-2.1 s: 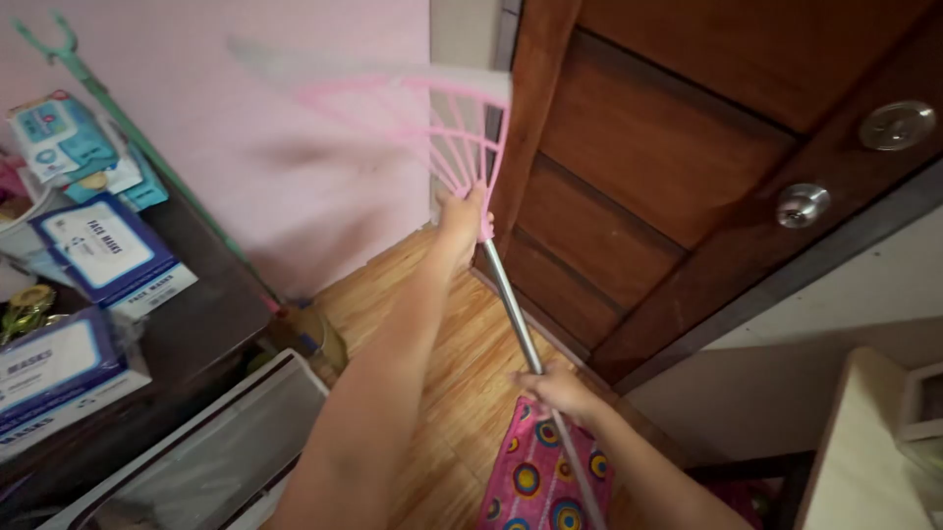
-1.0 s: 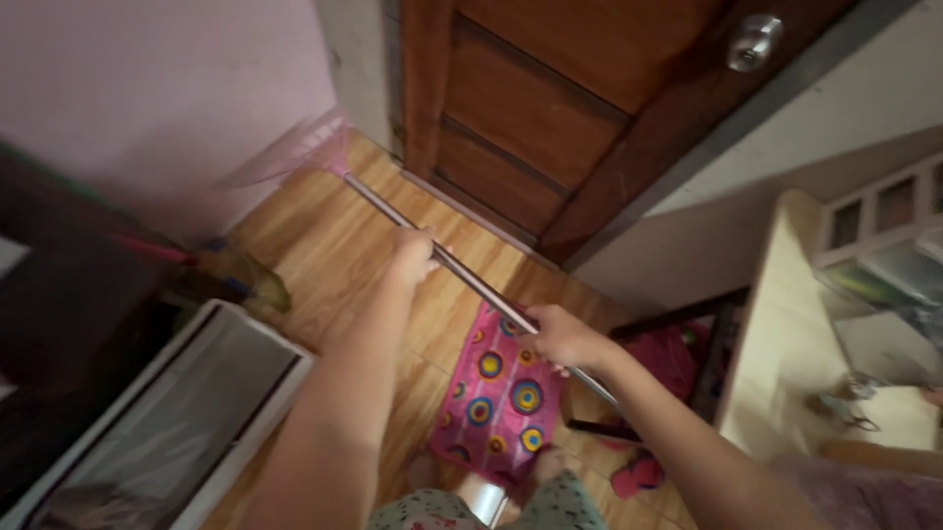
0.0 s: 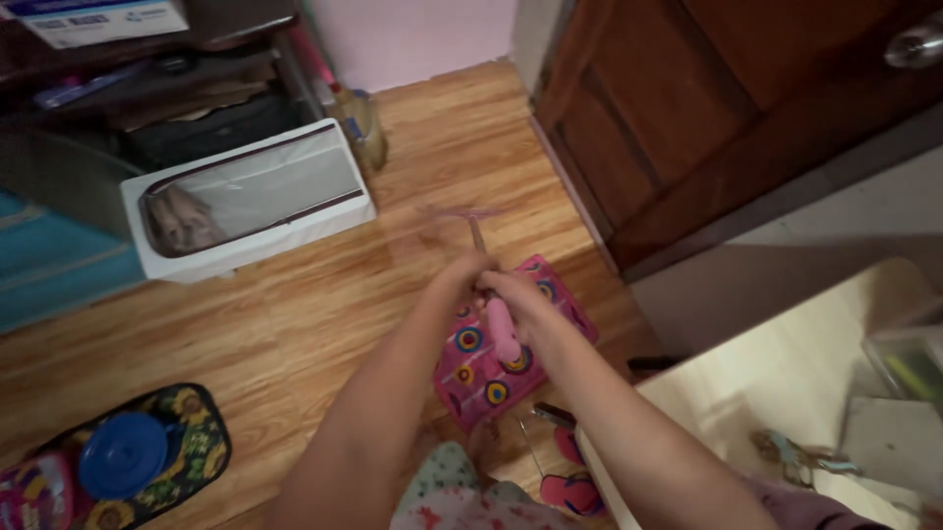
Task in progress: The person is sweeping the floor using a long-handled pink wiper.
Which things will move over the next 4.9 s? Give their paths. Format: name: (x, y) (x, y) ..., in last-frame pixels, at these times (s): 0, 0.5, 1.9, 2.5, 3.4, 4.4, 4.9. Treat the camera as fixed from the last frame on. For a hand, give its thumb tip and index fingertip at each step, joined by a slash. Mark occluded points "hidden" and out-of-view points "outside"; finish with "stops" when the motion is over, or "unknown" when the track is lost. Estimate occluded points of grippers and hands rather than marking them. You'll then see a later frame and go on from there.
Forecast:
long-handled pink floor wiper: (480, 249) (460, 276) (455, 479) (426, 483) outside (401, 495) outside
left hand: (502, 266)/(504, 275) (485, 294)/(483, 307) (520, 507)/(530, 513) (467, 508)/(467, 493) outside (476, 509)/(490, 515) outside
right hand: (477, 280)/(475, 280) (466, 315)/(465, 320) outside outside outside outside outside

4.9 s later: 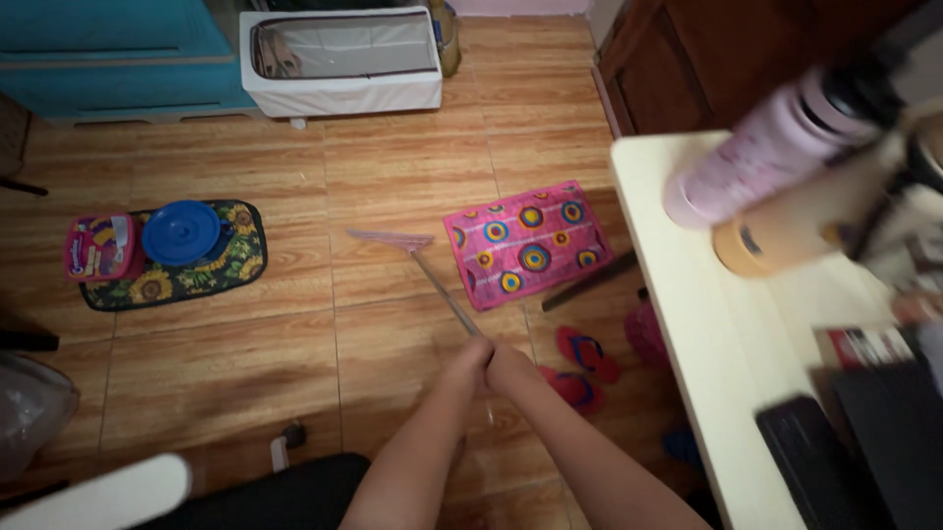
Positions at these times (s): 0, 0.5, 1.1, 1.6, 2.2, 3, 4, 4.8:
long-handled pink floor wiper: (446, 296) (468, 368) (445, 294) (416, 195) (431, 200) (469, 309) (416, 178) (441, 221)
left hand: (503, 342)/(519, 350) (532, 418)/(553, 432) (497, 333)/(516, 342) (472, 227)/(487, 229) (480, 239)/(495, 245) (525, 345)/(539, 354) (455, 224)/(469, 231) (477, 269)/(491, 275)
right hand: (483, 356)/(483, 350) (511, 458)/(512, 438) (484, 350)/(485, 345) (450, 235)/(454, 236) (460, 242)/(463, 245) (505, 372)/(506, 358) (433, 221)/(440, 220) (461, 256)/(465, 257)

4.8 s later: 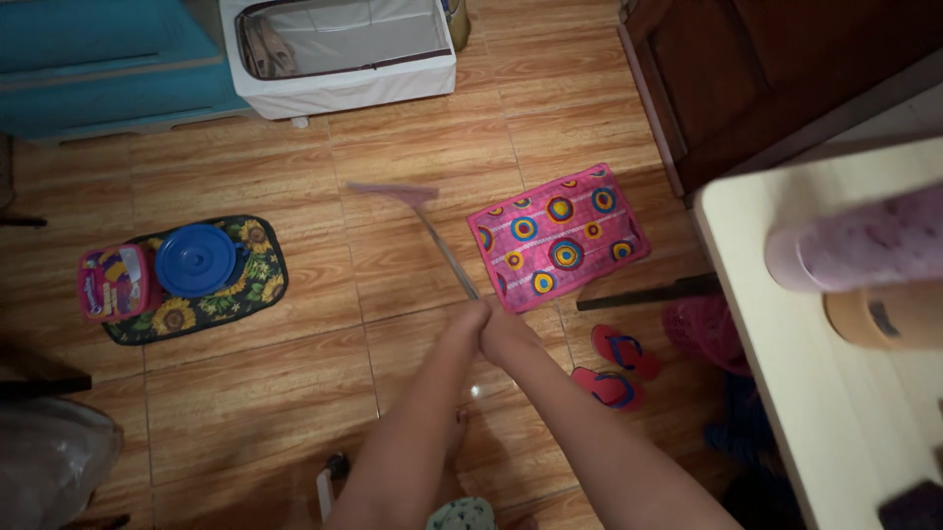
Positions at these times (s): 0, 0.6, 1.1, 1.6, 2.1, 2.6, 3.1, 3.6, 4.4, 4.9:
long-handled pink floor wiper: (449, 258) (498, 367) (453, 333) (416, 247) (417, 206) (446, 255) (480, 358) (474, 374) (434, 234) (449, 259)
left hand: (492, 302)/(506, 306) (561, 388)/(575, 394) (504, 360)/(516, 375) (461, 281)/(473, 289) (465, 248)/(478, 253) (489, 296)/(506, 303) (517, 392)/(532, 399) (508, 404)/(521, 409) (465, 273)/(484, 283) (477, 295)/(496, 305)
right hand: (478, 312)/(481, 306) (563, 442)/(571, 421) (500, 398)/(503, 423) (450, 306)/(437, 291) (451, 257)/(442, 245) (477, 309)/(467, 296) (510, 431)/(508, 416) (490, 443)/(493, 436) (454, 285)/(451, 282) (463, 306)/(468, 313)

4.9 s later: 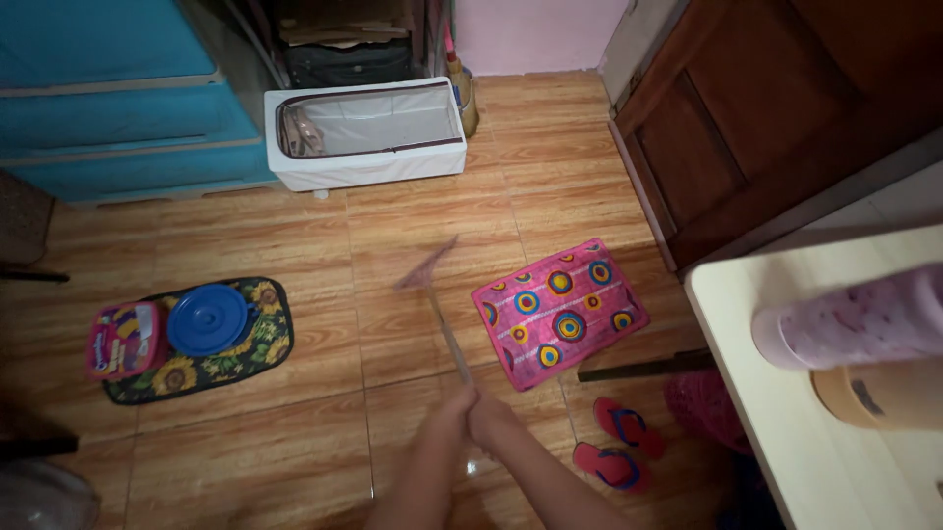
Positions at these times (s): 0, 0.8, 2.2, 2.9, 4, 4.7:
long-handled pink floor wiper: (449, 339) (493, 482) (434, 287) (491, 423) (464, 366) (420, 269)
left hand: (477, 377)/(496, 388) (535, 518)/(555, 528) (477, 335)/(494, 345) (540, 465)/(557, 472) (502, 406)/(519, 415) (464, 315)/(478, 334)
right hand: (462, 391)/(467, 398) outside (455, 338)/(459, 344) (524, 503)/(528, 515) (490, 436)/(487, 446) (434, 316)/(437, 333)

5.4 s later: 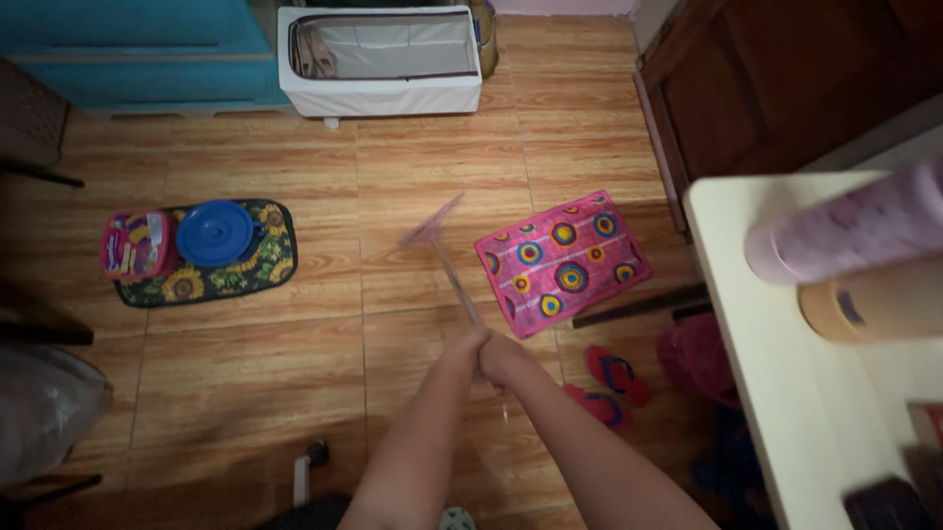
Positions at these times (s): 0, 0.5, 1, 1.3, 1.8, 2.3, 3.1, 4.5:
long-handled pink floor wiper: (458, 289) (482, 372) (464, 317) (446, 249) (441, 204) (463, 260) (490, 386) (439, 208)
left hand: (498, 331)/(511, 342) (521, 405)/(533, 414) (498, 348)/(510, 357) (488, 294)/(504, 309) (474, 258)/(485, 266) (497, 308)/(510, 320) (531, 419)/(549, 428) (484, 256)/(501, 265)
right hand: (475, 343)/(475, 354) (505, 448)/(508, 458) (483, 375)/(485, 378) (471, 306)/(468, 312) (459, 252)/(460, 256) (481, 302)/(478, 319) (529, 464)/(521, 463) (467, 258)/(464, 266)

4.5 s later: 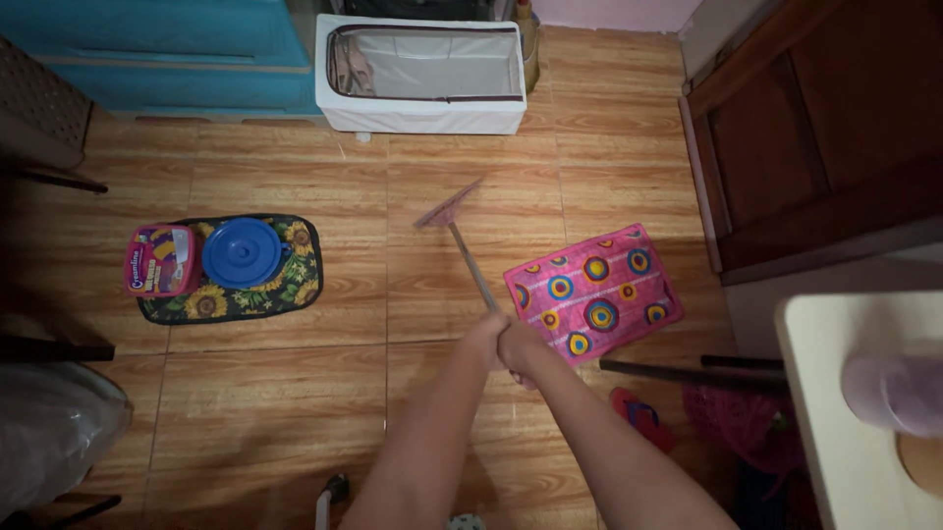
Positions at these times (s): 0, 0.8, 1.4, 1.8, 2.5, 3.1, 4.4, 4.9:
long-handled pink floor wiper: (473, 269) (518, 442) (499, 388) (466, 284) (471, 254) (522, 410) (386, 258) (414, 257)
left hand: (515, 319)/(531, 331) (566, 473)/(583, 489) (538, 420)/(557, 434) (494, 321)/(506, 329) (505, 299)/(521, 314) (560, 443)/(578, 454) (437, 289)/(452, 297) (473, 301)/(489, 307)
right hand: (501, 334)/(496, 340) (563, 525)/outside (530, 470)/(527, 475) (482, 342)/(479, 358) (486, 313)/(485, 324) (546, 487)/(545, 488) (426, 307)/(424, 307) (452, 305)/(453, 309)

